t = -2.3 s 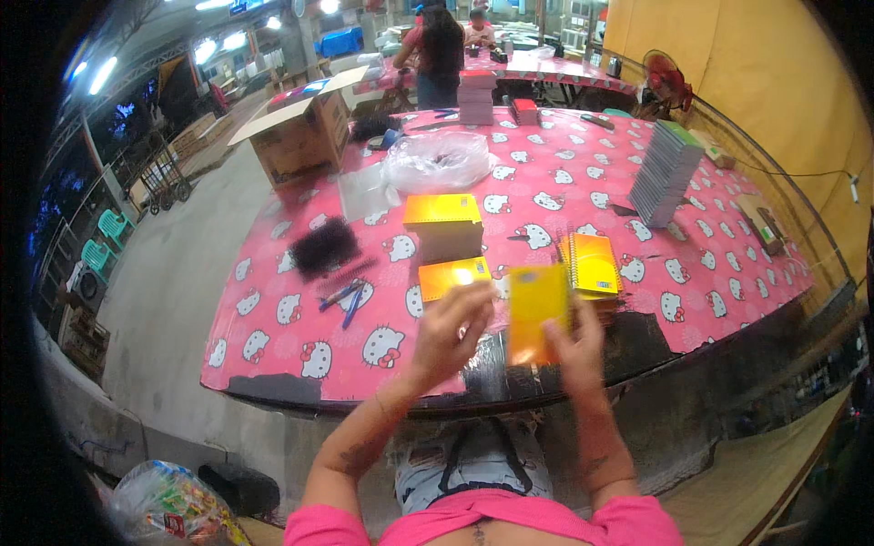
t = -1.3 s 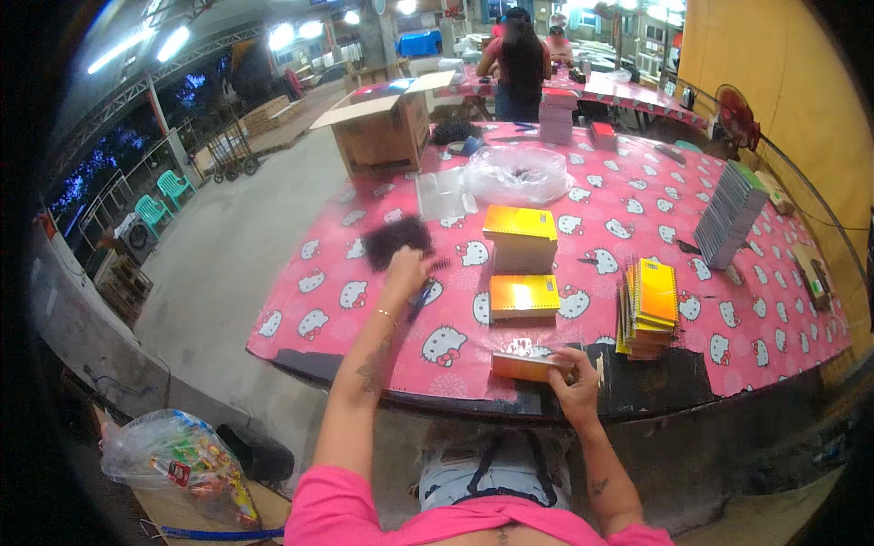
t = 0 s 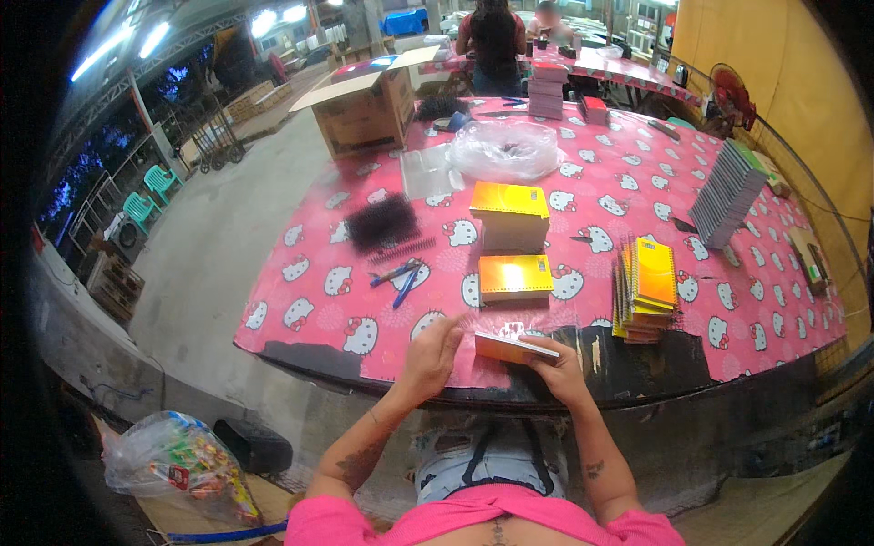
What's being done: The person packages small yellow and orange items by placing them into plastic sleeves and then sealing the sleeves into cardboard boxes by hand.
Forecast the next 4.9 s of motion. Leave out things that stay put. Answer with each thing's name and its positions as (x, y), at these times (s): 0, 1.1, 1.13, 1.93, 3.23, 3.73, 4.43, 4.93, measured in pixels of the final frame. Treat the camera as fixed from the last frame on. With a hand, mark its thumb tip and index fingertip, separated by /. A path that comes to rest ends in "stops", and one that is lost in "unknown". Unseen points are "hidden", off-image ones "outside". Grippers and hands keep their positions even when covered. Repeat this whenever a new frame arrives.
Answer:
yellow-orange notebook: (515, 351) (513, 355) (514, 356) (532, 350) (522, 351) (507, 359) (532, 361) (535, 368)
black spiral coil: (457, 328) (475, 337) (477, 338) (502, 328) (511, 338) (508, 347) (533, 355) (536, 363)
left hand: (461, 331)/(461, 315) (485, 346)/(488, 328) (485, 347)/(489, 329) (517, 397)/(509, 346) (540, 353)/(520, 298) (535, 392)/(526, 342) (532, 364)/(535, 350) (532, 370)/(533, 357)
right hand: (525, 359)/(521, 343) (528, 360)/(522, 346) (528, 361)/(522, 346) (537, 356)/(535, 337) (522, 359)/(519, 337) (516, 373)/(510, 347) (559, 360)/(555, 355) (552, 368)/(557, 363)

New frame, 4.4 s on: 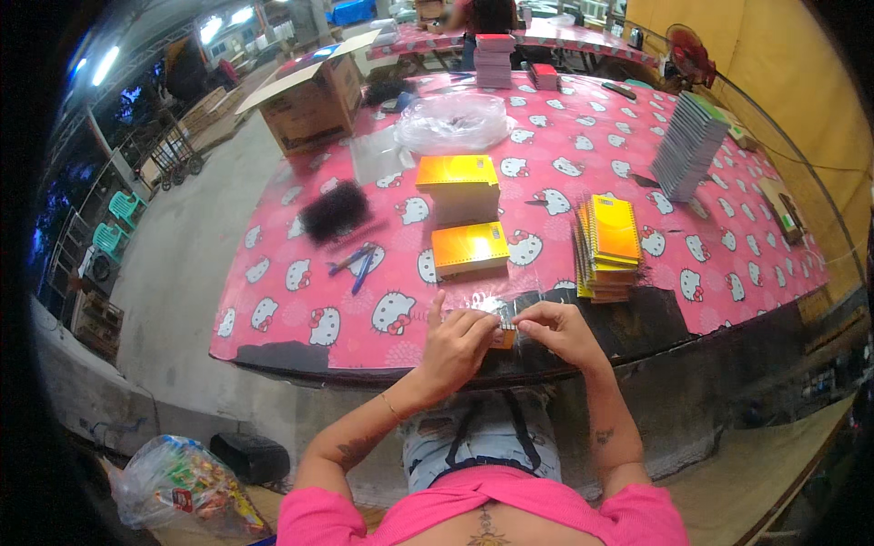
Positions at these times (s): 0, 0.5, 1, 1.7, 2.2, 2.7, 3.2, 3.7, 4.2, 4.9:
yellow-orange notebook: (494, 332) (498, 339) (515, 305) (617, 229) stops
yellow-orange notebook: (468, 244) (468, 244) (468, 244) (507, 326) (489, 327) (486, 323) (489, 324) (489, 325) (484, 325) (484, 331)
black spiral coil: (494, 325) (498, 333) (514, 290) (596, 225) stops
black spiral coil: hidden hidden hidden hidden (344, 227) (439, 324) (426, 310) (430, 314) (428, 314) (442, 316)
left hand: (495, 335)/(496, 320) (496, 340)/(495, 327) (503, 294)/(506, 269) (486, 313)/(497, 296) (353, 237)/(351, 230) (448, 324)/(442, 295) (433, 316)/(432, 307) (432, 317)/(430, 307) (432, 319)/(429, 308) (453, 324)/(450, 307)
right hand: (523, 328)/(519, 323) (517, 337)/(521, 331) (536, 322)/(530, 285) (508, 334)/(518, 302) (505, 326)/(511, 315) (499, 326)/(497, 313) (502, 330)/(495, 313) (504, 332)/(497, 317) stops

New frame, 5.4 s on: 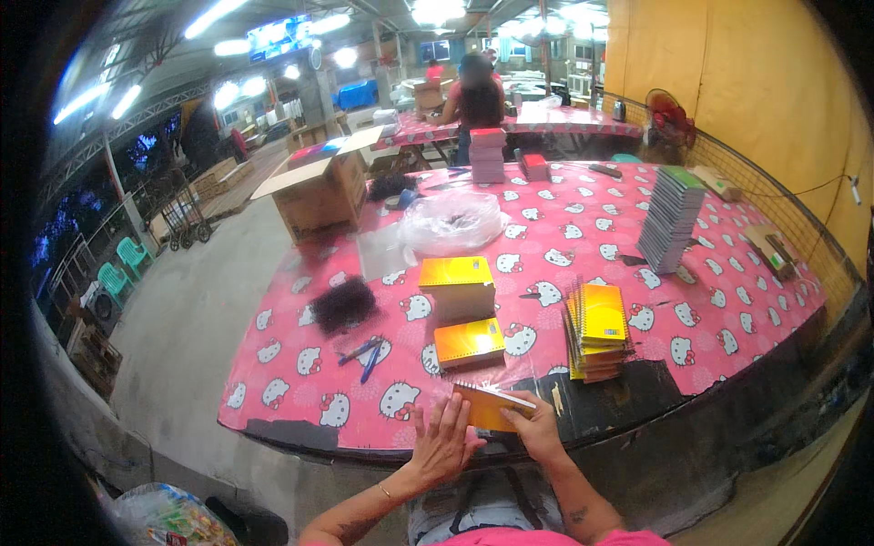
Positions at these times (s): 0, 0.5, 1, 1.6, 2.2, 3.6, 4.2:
yellow-orange notebook: (493, 408) (489, 413) (477, 419) (483, 401) (492, 409) (553, 358) (602, 306)
yellow-orange notebook: (468, 340) (468, 340) (468, 340) (468, 340) (468, 340) (468, 340) (508, 391)
black spiral coil: (464, 389) (459, 393) (457, 403) (481, 392) (496, 405) (526, 359) (584, 308)
left hand: (485, 443)/(463, 402) (481, 428)/(455, 380) (487, 421)/(463, 372) (507, 438)/(495, 387) (496, 410)/(496, 394) (505, 369)/(506, 354) (487, 391)/(496, 376)
right hand: (501, 411)/(500, 396) (493, 415)/(489, 397) (484, 419)/(482, 396) (496, 409)/(497, 375) (493, 418)/(486, 407) (559, 371)/(581, 332) (514, 406)/(521, 366)

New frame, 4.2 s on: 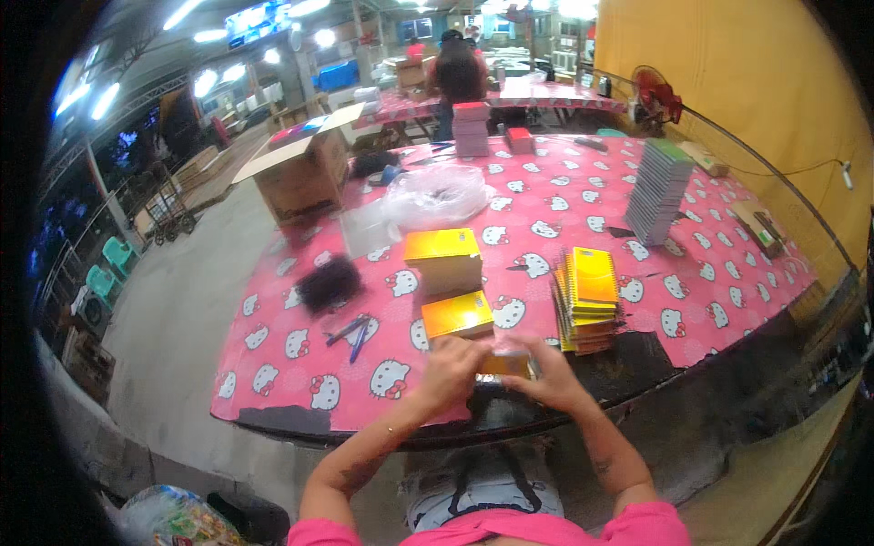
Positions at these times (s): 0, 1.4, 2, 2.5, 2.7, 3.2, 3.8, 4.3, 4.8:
yellow-orange notebook: (500, 366) (489, 381) (486, 389) (483, 396) (479, 397) (487, 383) (494, 385) (482, 398) (479, 392)
black spiral coil: hidden (434, 376) (429, 379) (440, 386) (439, 382) (444, 371) (452, 374) (453, 380) (465, 383)
left hand: (479, 366)/(487, 350) (438, 383)/(437, 372) (440, 381)/(438, 368) (452, 390)/(449, 383) (454, 383)/(445, 372) (485, 418)/(458, 376) (491, 418)/(469, 369) (486, 391)/(458, 340) (486, 402)/(467, 361)
right hand: (507, 380)/(512, 339) (501, 389)/(493, 374) (500, 393)/(494, 381) (498, 397)/(493, 387) (495, 396)/(490, 385) (499, 385)/(496, 371) (496, 391)/(492, 376) (481, 399)/(473, 387) (482, 396)/(473, 383)

